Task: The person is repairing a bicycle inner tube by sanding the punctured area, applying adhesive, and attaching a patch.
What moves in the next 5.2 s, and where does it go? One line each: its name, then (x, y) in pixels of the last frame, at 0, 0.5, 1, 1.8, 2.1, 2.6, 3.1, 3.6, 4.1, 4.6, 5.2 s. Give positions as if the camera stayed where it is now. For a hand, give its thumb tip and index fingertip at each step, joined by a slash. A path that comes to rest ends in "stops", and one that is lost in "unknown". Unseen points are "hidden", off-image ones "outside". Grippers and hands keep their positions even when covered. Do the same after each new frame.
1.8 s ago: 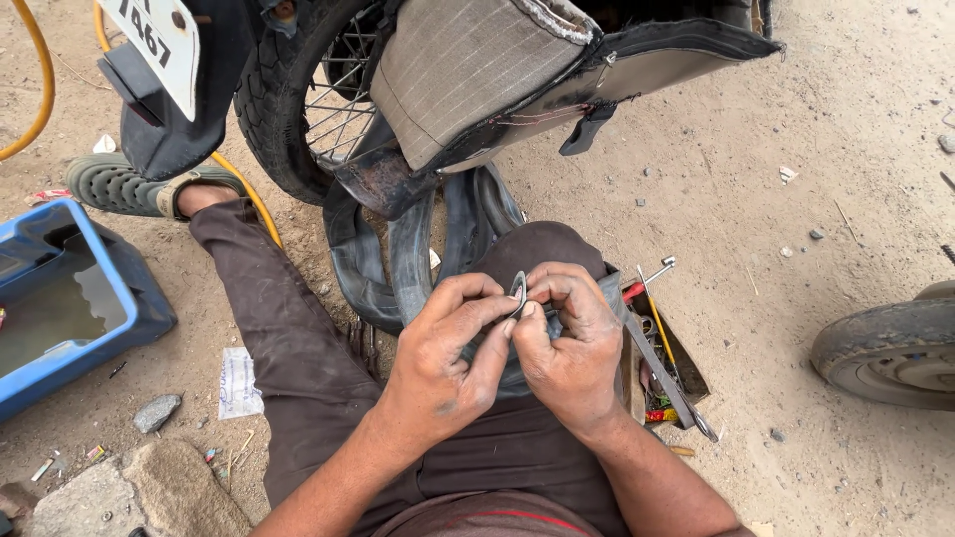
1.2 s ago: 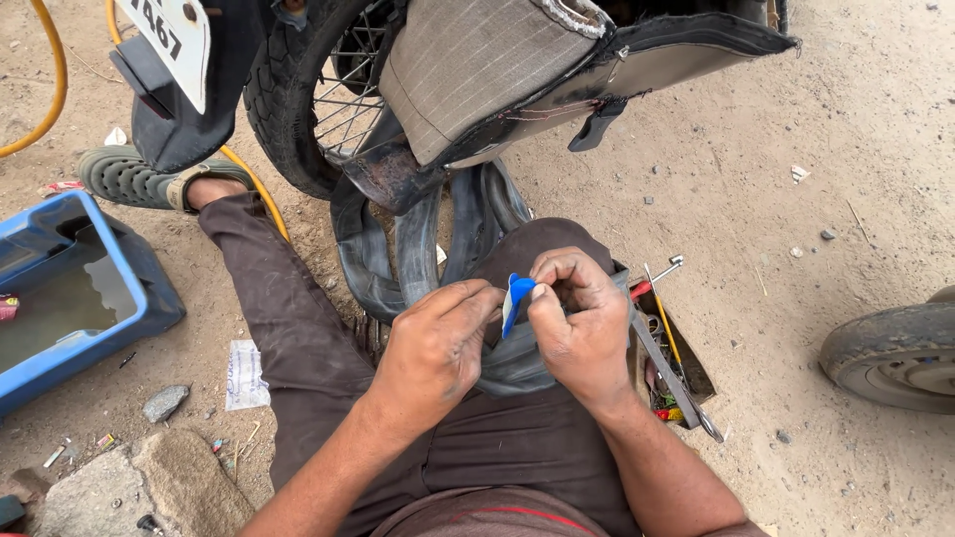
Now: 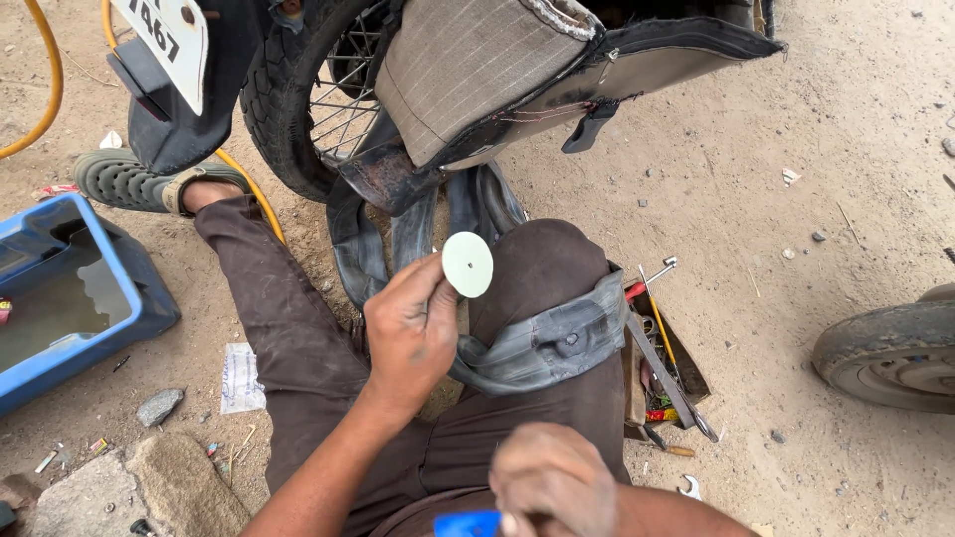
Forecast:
round valve patch with brass stem: (469, 264) (501, 285) (603, 331) (705, 271) (685, 280) (676, 290) (663, 281) (647, 313) (557, 362) (591, 357) (605, 352)
blue plastic backing film: (467, 524) (415, 500) (369, 479) stops
gray rubber inner tube: (545, 346) (545, 346) (545, 346) (579, 326) (573, 333) (569, 333) (567, 349) (561, 345) (522, 352) (532, 349) (535, 349)
left hand: (460, 277)/(459, 254) (491, 301)/(515, 302) (599, 355)/(616, 335) (545, 367)/(533, 306) (549, 379)/(554, 338) (550, 392)/(561, 384) (539, 408)/(535, 402) (534, 401)/(544, 381) (528, 406)/(539, 382) stops
right hand: (504, 485)/(516, 478) (539, 384)/(560, 361) (603, 350)/(626, 353) (707, 291)/(690, 264) (698, 295)/(675, 269) (693, 297)/(669, 286) (673, 287)/(660, 274) (669, 321)/(659, 298) (568, 371)/(581, 357) (611, 358)/(625, 347) (625, 361)/(626, 352)

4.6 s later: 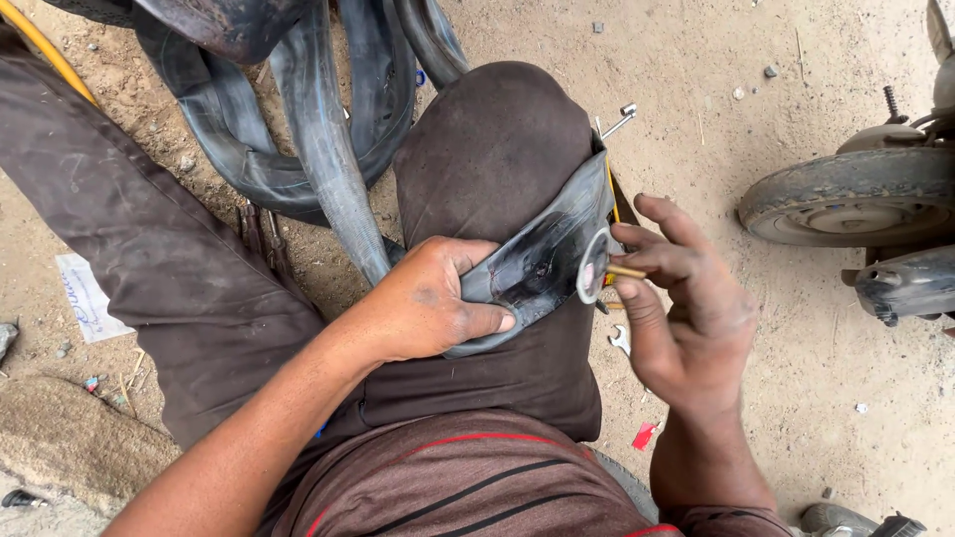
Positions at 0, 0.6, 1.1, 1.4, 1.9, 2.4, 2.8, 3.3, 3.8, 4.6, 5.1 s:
round valve patch with brass stem: (595, 267) (605, 255) (550, 277) (605, 253) (541, 277) (540, 276) (535, 273) (526, 269) (549, 262) stops
gray rubber inner tube: (530, 270) (532, 271) (508, 282) (529, 275) (499, 282) (498, 281) (493, 279) (485, 274) (573, 217) (578, 208) (583, 202)
left hand: (507, 325)/(516, 298) (503, 323)/(520, 292) (503, 326)/(520, 294) (501, 325)/(518, 295) (502, 324)/(514, 298) (502, 325)/(509, 299) (493, 328)/(515, 303) (497, 320)/(517, 295) (530, 305)/(542, 278) (568, 252)/(551, 255) (565, 238)/(554, 245)
right hand: (621, 269)/(640, 254) (632, 267)/(629, 253) (570, 283)/(581, 264) (608, 262)/(629, 245) (564, 285)/(569, 268) (561, 285)/(566, 269) (548, 276)/(559, 272) (534, 281)/(556, 252) (589, 263)/(545, 254) (530, 277)/(536, 249) (561, 269)/(548, 243)

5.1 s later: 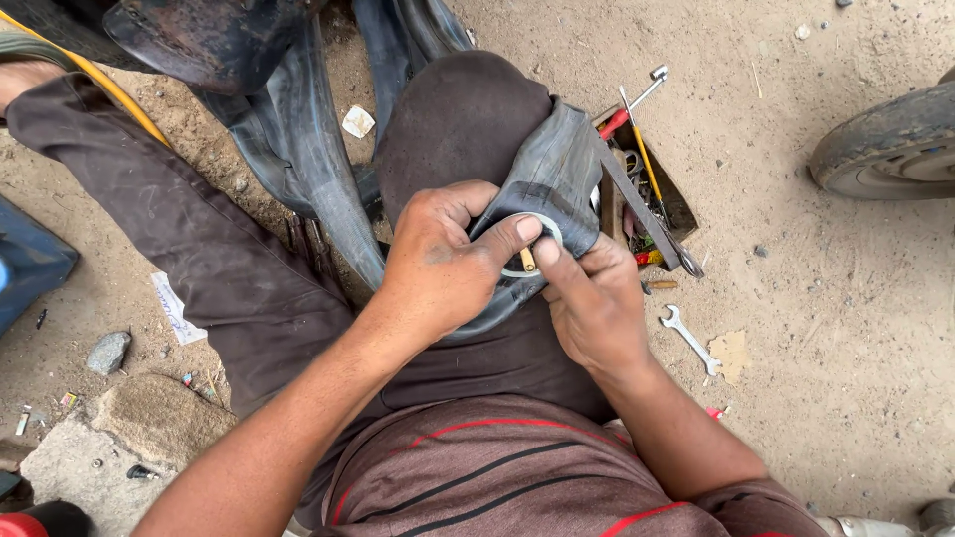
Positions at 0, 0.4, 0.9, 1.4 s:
round valve patch with brass stem: (524, 248) (528, 258) (521, 263) (516, 268)
left hand: (533, 228)/(526, 235) (534, 242)/(537, 231) (535, 245)/(518, 239) (522, 229)/(477, 249)
right hand: (538, 259)/(525, 233) (546, 240)/(533, 222) (554, 235)/(533, 222) (545, 235)/(520, 239)

